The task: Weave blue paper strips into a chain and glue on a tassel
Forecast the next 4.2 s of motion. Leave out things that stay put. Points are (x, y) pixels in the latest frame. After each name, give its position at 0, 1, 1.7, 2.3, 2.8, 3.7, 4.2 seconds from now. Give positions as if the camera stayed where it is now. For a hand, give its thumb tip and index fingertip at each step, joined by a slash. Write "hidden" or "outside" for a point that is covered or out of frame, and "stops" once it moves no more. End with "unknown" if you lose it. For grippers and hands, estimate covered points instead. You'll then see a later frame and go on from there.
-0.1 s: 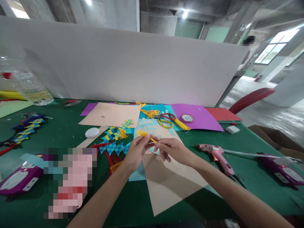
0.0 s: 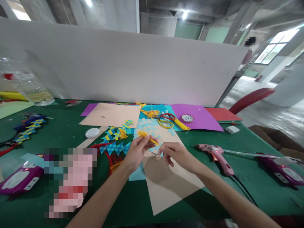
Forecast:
yellow tassel: (147, 137) (158, 147) (160, 158) (168, 157) (164, 166) (169, 169) (167, 165)
left hand: (150, 135)/(154, 140) (154, 138)/(158, 143) (167, 157)/(168, 152) (167, 155)/(166, 160) (170, 160)/(169, 165) (170, 161)/(168, 171) (169, 158)/(166, 167)
right hand: (161, 148)/(160, 156) (168, 153)/(167, 161) (168, 161)/(168, 167) (174, 155)/(172, 160) (171, 157)/(170, 162) (173, 151)/(172, 155) (169, 159)/(164, 151)

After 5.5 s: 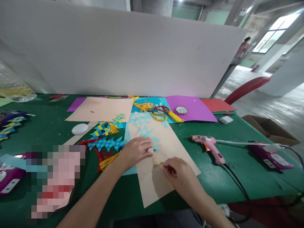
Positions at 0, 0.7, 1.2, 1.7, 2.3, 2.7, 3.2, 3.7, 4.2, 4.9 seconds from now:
yellow tassel: (164, 168) (165, 184) stops
pink hot glue gun: (209, 144) (209, 144) (209, 144) (209, 143) (209, 142) (185, 140) (173, 143) stops
left hand: (154, 154)/(155, 146) (154, 154)/(153, 147) (154, 157)/(153, 145) (152, 151)/(152, 146) (149, 142)/(150, 146) (147, 140)/(147, 143) stops
right hand: (164, 167)/(163, 171) (213, 157)/(212, 155) (213, 156)/(216, 150) (209, 156)/(216, 149) (206, 149)/(215, 148) (186, 151)/(194, 147) (177, 153)/(181, 148) stops

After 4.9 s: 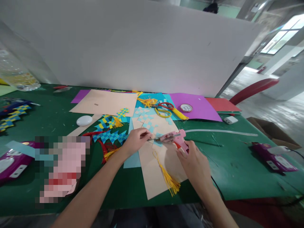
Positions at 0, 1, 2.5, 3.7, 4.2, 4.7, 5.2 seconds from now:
yellow tassel: (168, 178) (168, 178) (168, 178) (168, 178) (168, 178) (167, 175) (165, 172)
pink hot glue gun: (178, 139) (180, 138) (179, 138) (226, 140) (196, 138) stops
right hand: (181, 150)/(185, 146) (182, 149)/(186, 147) (182, 149)/(185, 147) (217, 152)/(235, 149) (192, 146)/(201, 144) (165, 169)/(165, 164) (165, 166)/(162, 169)

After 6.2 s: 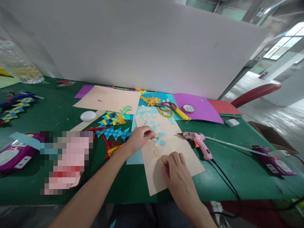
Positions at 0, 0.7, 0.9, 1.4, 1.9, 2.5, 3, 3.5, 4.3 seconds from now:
yellow tassel: (164, 166) (174, 164) (172, 156) (170, 163) (166, 167) (167, 161) stops
yellow utility knife: (181, 114) (181, 114) (181, 114) (181, 114) (181, 114) (181, 114) (179, 111) (196, 105) (186, 138)
right hand: (167, 164)/(165, 167) (169, 150)/(166, 149) (169, 144)/(166, 144) (167, 149)/(164, 149) (165, 150)/(165, 152) (182, 130)/(179, 128) (179, 114)/(181, 112) (198, 109)/(200, 108) (187, 139)/(187, 141)

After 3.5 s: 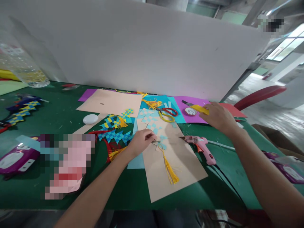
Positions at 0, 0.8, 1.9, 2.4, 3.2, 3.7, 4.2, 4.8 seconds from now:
yellow utility knife: (198, 108) (189, 142) hidden (187, 142) (188, 142) (187, 143) (187, 147) (188, 147)
right hand: (200, 113)/(202, 111) (190, 143)/(190, 145) unknown

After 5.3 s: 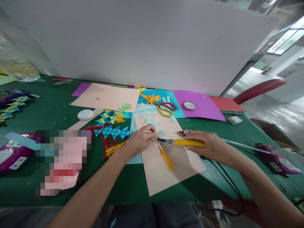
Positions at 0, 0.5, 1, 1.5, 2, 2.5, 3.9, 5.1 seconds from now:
yellow utility knife: (185, 142) (185, 143) (185, 143) (186, 142) (185, 140) (186, 140) (186, 139) (187, 110)
left hand: (152, 136)/(156, 141) (154, 137)/(156, 141) (153, 136)/(156, 138) (156, 139)/(157, 139) (163, 146)/(156, 140) stops
right hand: (189, 146)/(182, 139) (188, 147)/(182, 140) (189, 146)/(182, 139) (188, 144)/(181, 139) (189, 141)/(182, 138) (189, 142)/(183, 137) (190, 140)/(182, 137) (188, 112)/(185, 108)

